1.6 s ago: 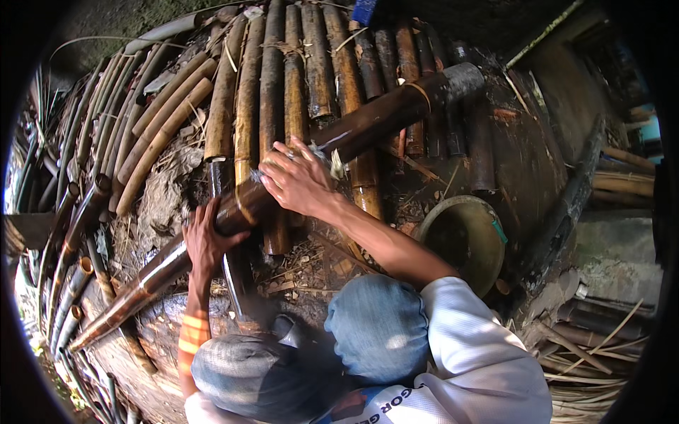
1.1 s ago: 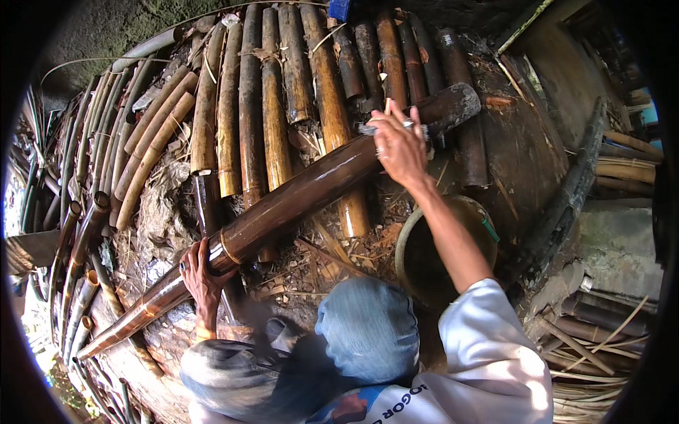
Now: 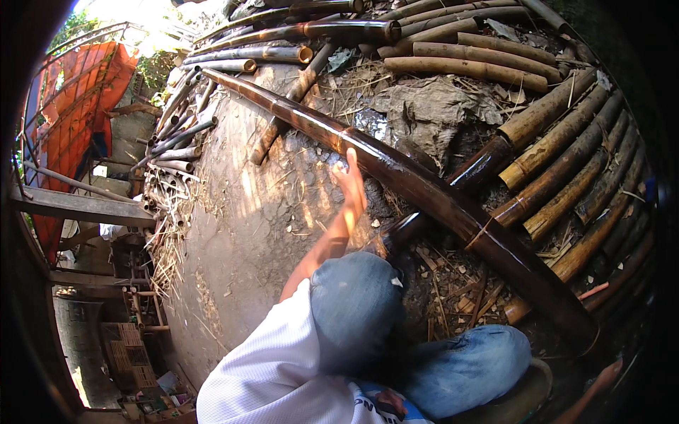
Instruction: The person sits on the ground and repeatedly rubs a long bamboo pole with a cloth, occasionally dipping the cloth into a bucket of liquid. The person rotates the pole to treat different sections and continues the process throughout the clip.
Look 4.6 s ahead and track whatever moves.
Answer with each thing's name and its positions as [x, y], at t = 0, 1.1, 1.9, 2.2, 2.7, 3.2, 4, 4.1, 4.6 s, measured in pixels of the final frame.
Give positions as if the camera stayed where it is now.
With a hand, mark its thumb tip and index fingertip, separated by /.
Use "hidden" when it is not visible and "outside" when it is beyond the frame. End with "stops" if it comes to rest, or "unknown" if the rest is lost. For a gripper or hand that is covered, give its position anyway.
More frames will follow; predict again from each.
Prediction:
long glossy dark brown bamboo pole: [387, 165] [392, 141] [416, 128] [426, 132] [419, 131] [425, 134] [426, 145] stops
grey scrubbing cloth: hidden [587, 377] [567, 255] [542, 393] [521, 381] [501, 176] [554, 241] [540, 236] [543, 247]
left hand: [350, 157]/[378, 155] [350, 115]/[362, 122] [428, 156]/[443, 117] [421, 156]/[434, 117] [416, 156]/[434, 119] [424, 154]/[438, 120] [427, 154]/[434, 131] [427, 153]/[434, 131] [424, 152]/[429, 134]

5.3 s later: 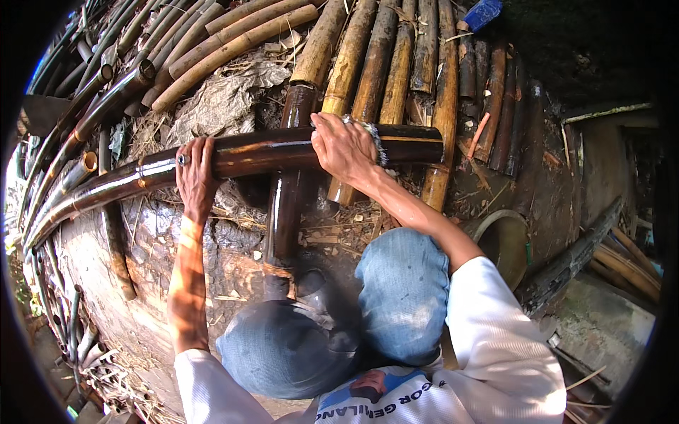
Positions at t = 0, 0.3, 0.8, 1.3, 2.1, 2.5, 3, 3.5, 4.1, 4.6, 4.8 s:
long glossy dark brown bamboo pole: [217, 158] [227, 156] [230, 154] [239, 154] [233, 171] [234, 178] [235, 173] [237, 184] [238, 185] [240, 191] [243, 187]
grey scrubbing cloth: [369, 140] [424, 122] [429, 119] [441, 123] [398, 148] [392, 154] [381, 150] [402, 162] [386, 153] [400, 149] [447, 169]
left hand: [221, 175]/[211, 138] [217, 164]/[214, 138] [213, 164]/[212, 141] [227, 185]/[222, 134] [225, 185]/[210, 153] [224, 190]/[213, 165] [224, 205]/[214, 160] [228, 211]/[219, 168] [227, 212]/[217, 169] [227, 215]/[215, 169] [233, 210]/[220, 165]
right hand: [320, 135]/[322, 118] [404, 123]/[403, 125] [403, 118]/[403, 120] [420, 123]/[417, 127] [358, 139]/[357, 137] [343, 141]/[342, 138] [320, 147]/[322, 138] [350, 152]/[354, 143] [363, 152]/[365, 151] [387, 147]/[384, 147] [441, 143]/[437, 147]

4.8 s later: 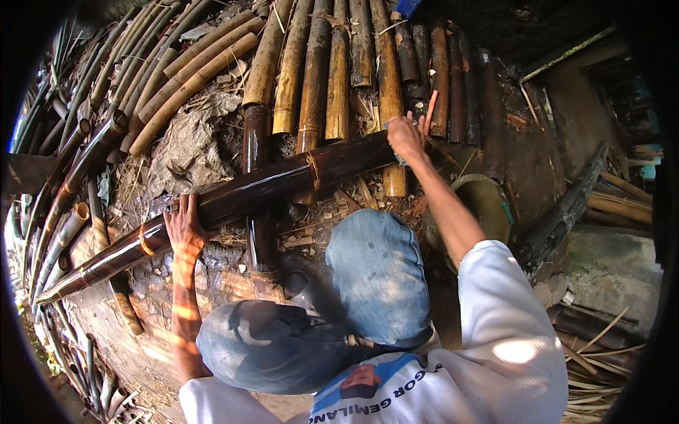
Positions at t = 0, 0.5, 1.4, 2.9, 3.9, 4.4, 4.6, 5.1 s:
long glossy dark brown bamboo pole: [217, 207] [216, 204] [217, 206] [232, 203] [229, 211] [228, 207] [233, 210] [227, 209]
grey scrubbing cloth: [402, 152] [400, 130] [383, 140] [414, 126] [417, 131] [416, 157] [455, 143] [447, 236]
right hand: [391, 128]/[388, 133] [379, 127]/[382, 119] [337, 134]/[339, 134] [388, 124]/[384, 132] [403, 127]/[407, 119] [409, 116]/[407, 115] [463, 123]/[456, 120] [445, 227]/[453, 222]

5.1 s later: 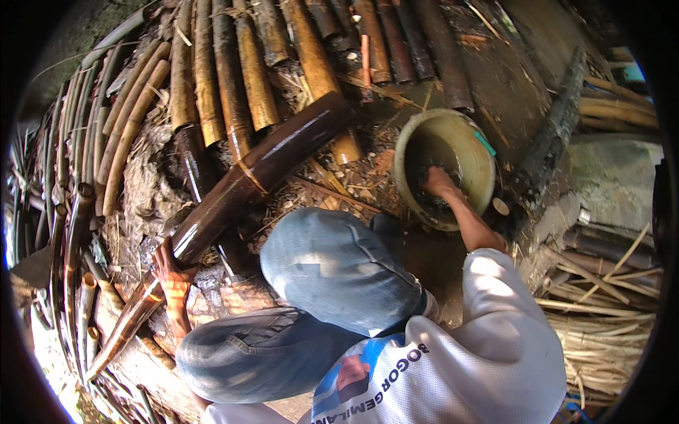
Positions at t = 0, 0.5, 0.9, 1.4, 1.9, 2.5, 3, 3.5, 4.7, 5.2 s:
long glossy dark brown bamboo pole: [196, 233] [197, 240] [202, 230] [148, 302] [143, 315] [142, 337] [158, 344] [137, 354] [94, 319] [120, 359]
grey scrubbing cloth: [429, 182] [320, 125] [336, 87] [347, 83] [396, 91] [451, 106] hidden hidden [423, 30] hidden
left hand: [193, 265]/[168, 234] [194, 268]/[169, 236] [198, 266]/[173, 233] [198, 251]/[178, 224] [164, 275]/[170, 282] [161, 304]/[154, 282] [186, 318]/[180, 291] [161, 316]/[155, 296] [125, 335]/[113, 297] [135, 314]/[128, 294]
right hand: [423, 174]/[431, 166] [257, 147]/[266, 142] [310, 102]/[307, 94] [336, 79]/[332, 70] [370, 85]/[374, 80] [443, 64]/[444, 64] [441, 74]/[446, 79] [456, 63]/[457, 73] outside [501, 32]/[502, 35]

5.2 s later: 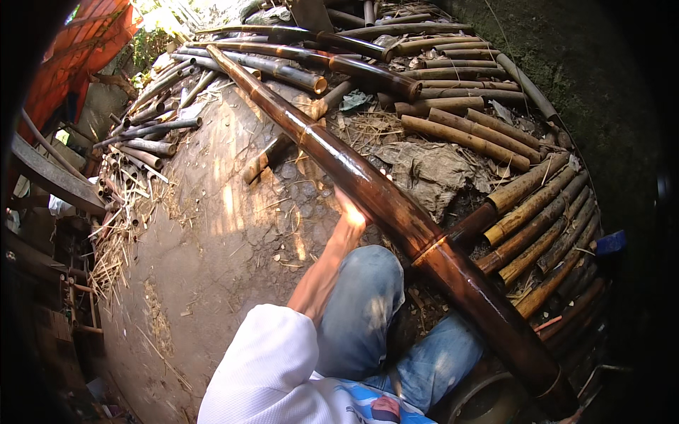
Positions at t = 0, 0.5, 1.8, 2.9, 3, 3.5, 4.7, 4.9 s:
long glossy dark brown bamboo pole: [355, 178] [357, 157] [304, 42] hidden hidden hidden hidden hidden
grey scrubbing cloth: hidden hidden [562, 238] outside outside outside [543, 315] [514, 277]
slender dirty dark bamboo pole: hidden hidden hidden outside outside outside [566, 379] [558, 363]
left hand: [343, 169]/[368, 165] [336, 154]/[364, 152] [346, 246]/[352, 248] [480, 290]/[474, 293] [467, 282]/[462, 285] [431, 256]/[425, 259] [401, 262]/[401, 264] [393, 250]/[394, 254]
right hand: [582, 400]/[580, 403] [574, 396]/[571, 401] [572, 217]/[574, 221] outside outside outside [531, 303]/[532, 304] [503, 270]/[507, 271]

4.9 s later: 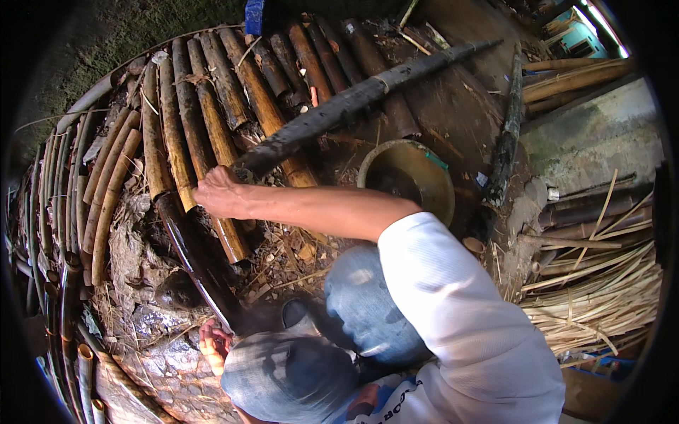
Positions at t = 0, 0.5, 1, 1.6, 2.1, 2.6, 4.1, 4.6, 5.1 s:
grey scrubbing cloth: [231, 175] [458, 166] [457, 210] [448, 240] [481, 257] [479, 233] [232, 171] [436, 191] [407, 189]
slender dirty dark bamboo pole: [366, 92] [333, 95] [334, 94] [347, 84] [330, 72] [317, 88] stops
thick white-mottled bamboo pole: [509, 136] [509, 136] [509, 136] [509, 136] [509, 136] [513, 145] [355, 99] [361, 102] [348, 112]
left hand: [205, 325]/[211, 320] [190, 201]/[188, 196] [176, 195]/[180, 195] [178, 193]/[181, 195] [183, 190]/[174, 183] [181, 229]/[176, 221] [221, 288]/[199, 275] [208, 198]/[221, 197] [229, 197]/[236, 200]
right hand: [220, 192]/[222, 186] [436, 147]/[446, 138] [441, 191]/[453, 179] [448, 214]/[462, 214] [474, 251]/[490, 240] [473, 241]/[483, 212] [231, 180]/[245, 165] [428, 155]/[430, 158] [397, 175]/[395, 174]

